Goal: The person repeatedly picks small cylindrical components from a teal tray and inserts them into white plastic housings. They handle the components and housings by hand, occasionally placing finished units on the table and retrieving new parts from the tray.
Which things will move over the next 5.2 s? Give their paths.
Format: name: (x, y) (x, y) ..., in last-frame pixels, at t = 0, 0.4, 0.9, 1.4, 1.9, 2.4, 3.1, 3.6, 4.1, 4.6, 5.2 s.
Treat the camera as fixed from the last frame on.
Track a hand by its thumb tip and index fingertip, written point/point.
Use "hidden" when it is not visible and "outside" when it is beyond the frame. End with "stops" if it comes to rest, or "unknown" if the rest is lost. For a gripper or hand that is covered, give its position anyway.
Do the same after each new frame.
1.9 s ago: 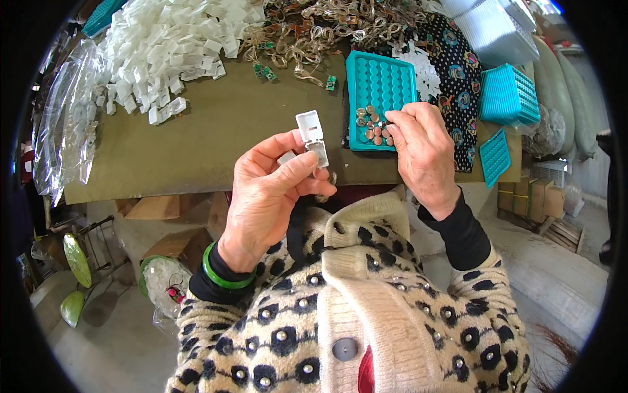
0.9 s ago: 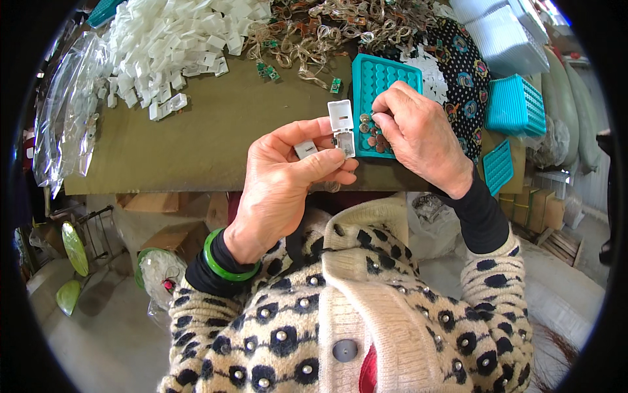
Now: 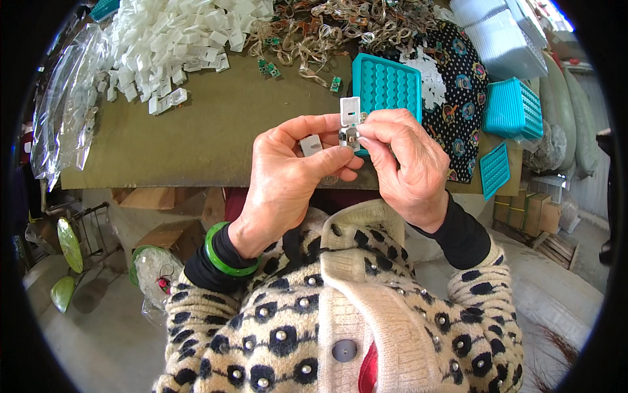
white hinged plastic housing with wire: (349, 124) (337, 129) (341, 115) (346, 122) (353, 122) (351, 127) (349, 137) (346, 144) (342, 161) (338, 151) (336, 152)
silver button cell: (355, 135) (350, 131) (343, 126) hidden hidden hidden hidden hidden hidden hidden hidden
silver button cell: hidden hidden (369, 115) (344, 146) (350, 139) (349, 144) (346, 153) hidden hidden hidden hidden
left hand: (348, 149)/(345, 120) (338, 142)/(335, 130) (325, 129)/(337, 111) (329, 141)/(338, 121) (337, 138)/(348, 119) (332, 144)/(340, 121) (334, 149)/(335, 134) (327, 150)/(326, 134) (324, 147)/(328, 154) (331, 156)/(329, 137) (320, 148)/(332, 137)
right hand: (364, 142)/(365, 127) (377, 121)/(379, 112) (372, 122)/(377, 114) (349, 147)/(353, 138) (357, 138)/(360, 129) (358, 143)/(363, 138) (363, 117)/(355, 99) (346, 157)/(346, 137) (330, 164)/(337, 137) (442, 121)/(435, 104) (445, 133)/(445, 128)

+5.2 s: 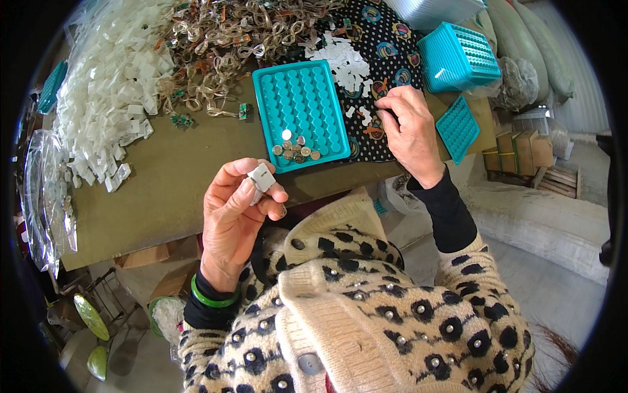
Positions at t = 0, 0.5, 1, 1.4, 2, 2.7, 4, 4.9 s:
white hinged plastic housing with wire: (262, 178) (265, 177) (273, 192) (275, 192) (273, 190) (235, 183) (172, 168) (169, 180)
closed white plastic housing: hidden hidden (243, 199) (243, 199) (242, 198) hidden (165, 176) hidden
small circuit board with coiled wire: hidden hidden hidden hidden hidden hidden (216, 98) (198, 142)
brown circuit board with bundled wire: hidden hidden hidden hidden hidden hidden (225, 75) (209, 170)
left hand: (244, 181)/(255, 165) (247, 181)/(255, 160) (251, 194)/(258, 166) (253, 195)/(264, 167) (254, 190)/(263, 172) (223, 174)/(231, 167) (181, 146)/(180, 130) (179, 152)/(188, 128)
right hand: (385, 111)/(383, 106) (384, 105)/(386, 100) (300, 181)/(304, 177) (293, 180)/(296, 177) (293, 176)/(290, 180) (238, 105)/(250, 103) (232, 70)/(218, 73) (218, 143)/(220, 137)

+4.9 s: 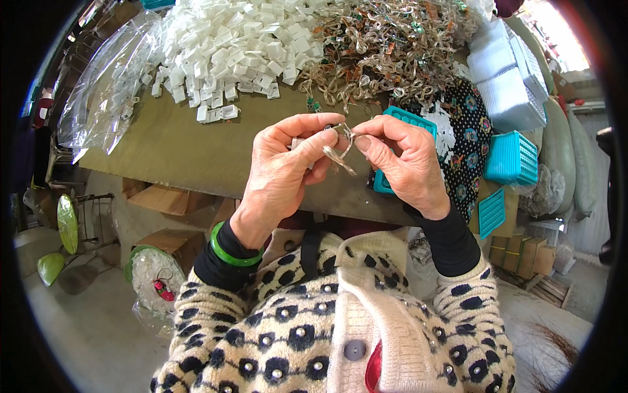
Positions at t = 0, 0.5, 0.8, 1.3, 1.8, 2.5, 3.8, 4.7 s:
white hinged plastic housing with wire: (298, 145) (302, 151) (304, 154) (307, 159) (311, 166) (313, 167) hidden (304, 177)
closed white plastic housing: hidden hidden hidden hidden hidden (303, 167) hidden (292, 180)
small circuit board with coiled wire: (342, 133) (346, 143) (341, 145) (348, 157) (350, 163) (347, 170) (344, 149) (340, 166)
brown circuit board with bundled wire: (339, 158) (339, 165) (334, 167) (337, 176) (348, 187) (351, 191) hidden (377, 135)
left hand: (330, 130)/(337, 117) (333, 140)/(342, 136) (331, 139)/(339, 133) (339, 156)/(344, 142) (348, 172)/(347, 159) (338, 176)/(335, 159) (329, 160)/(334, 143) (330, 170)/(325, 153)
right hand: (358, 143)/(358, 139) (359, 143)/(357, 137) (356, 143)/(357, 159) (357, 149)/(354, 149) (365, 158)/(363, 154) (365, 175)/(365, 169) (347, 156)/(343, 139) (351, 176)/(356, 167)

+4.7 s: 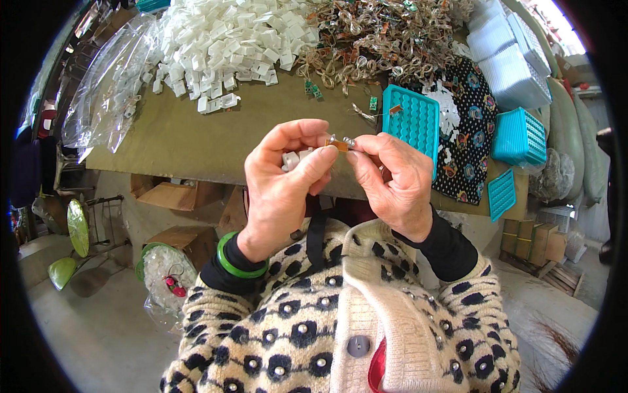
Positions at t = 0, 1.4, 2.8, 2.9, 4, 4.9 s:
white hinged plastic housing with wire: (303, 157) (301, 196) hidden hidden (312, 144) (301, 146)
closed white plastic housing: (290, 160) hidden hidden hidden (301, 148) (292, 156)
white hinged plastic housing: hidden hidden (211, 90) (208, 89) (339, 126) (323, 128)
small circuit board with coiled wire: (339, 144) (312, 164) (319, 153) (319, 149) (347, 137) (336, 137)
left hand: (329, 148)/(323, 132) (284, 146)/(301, 160) (210, 102)/(210, 90) (206, 101)/(207, 90) (336, 150)/(329, 125) (325, 139)/(314, 128)
right hand: (351, 155)/(356, 145) (342, 165)/(336, 151) (325, 159)/(323, 153) (325, 155)/(323, 148) (358, 140)/(358, 139) (348, 144)/(353, 141)

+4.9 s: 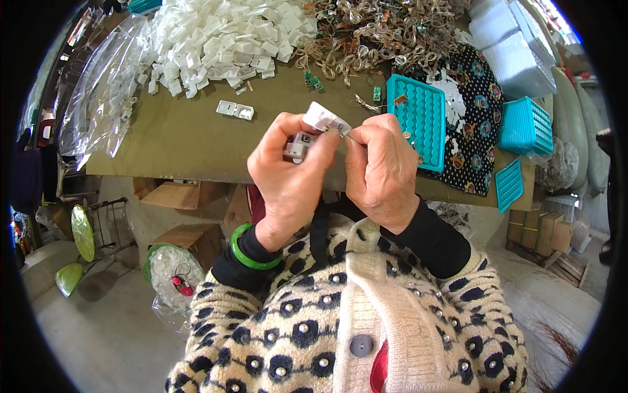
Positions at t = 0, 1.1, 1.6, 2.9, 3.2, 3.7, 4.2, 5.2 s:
white hinged plastic housing: (326, 121) (348, 148) (364, 163) (387, 147) (384, 149) (374, 129) (377, 133) (384, 153)
small circuit board with coiled wire: (339, 130) (346, 161) (359, 169) (383, 158) (379, 158) (373, 142) (374, 144) (378, 163)
silver button cell: hidden hidden (423, 135) (389, 156) (385, 157) (377, 141) (378, 143) hidden
left hand: (328, 133)/(316, 122) (336, 155)/(344, 145) (362, 174)/(363, 158) (385, 171)/(383, 146) (382, 166)/(380, 149) (364, 141)/(371, 130) (365, 148)/(370, 133) (374, 169)/(376, 152)
right hand: (352, 137)/(357, 134) (410, 138)/(411, 129) (426, 137)/(428, 134) (395, 158)/(400, 151) (397, 160)/(397, 153) (401, 146)/(402, 140) (394, 145)/(401, 136) (386, 157)/(383, 141)

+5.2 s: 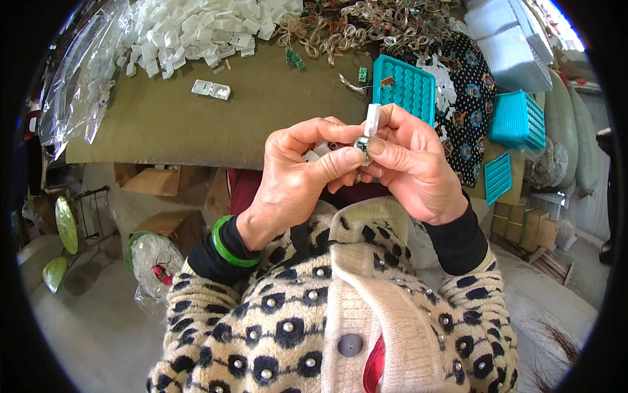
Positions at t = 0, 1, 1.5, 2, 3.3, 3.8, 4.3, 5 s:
white hinged plastic housing: (368, 135) (361, 134) (354, 151) (348, 142) (360, 146) (358, 149) (345, 156) hidden
small circuit board with coiled wire: (361, 145) (355, 136) (338, 192) (356, 175) hidden hidden hidden hidden
small white plastic tab: hidden hidden hidden (434, 125) (375, 144) (368, 145) hidden hidden
left hand: (357, 152)/(360, 134) (347, 139)/(345, 123) (338, 131)/(340, 142) (334, 142)/(338, 125) (343, 139)/(357, 125) (343, 138)/(358, 130) (353, 153)/(348, 144) (95, 59)/(95, 44)
right hand: (370, 139)/(367, 122) (367, 127)/(367, 116) (344, 152)/(353, 125) (440, 126)/(442, 121) (375, 144)/(378, 142) (371, 147)/(374, 144) (368, 160)/(367, 156) (403, 136)/(406, 135)

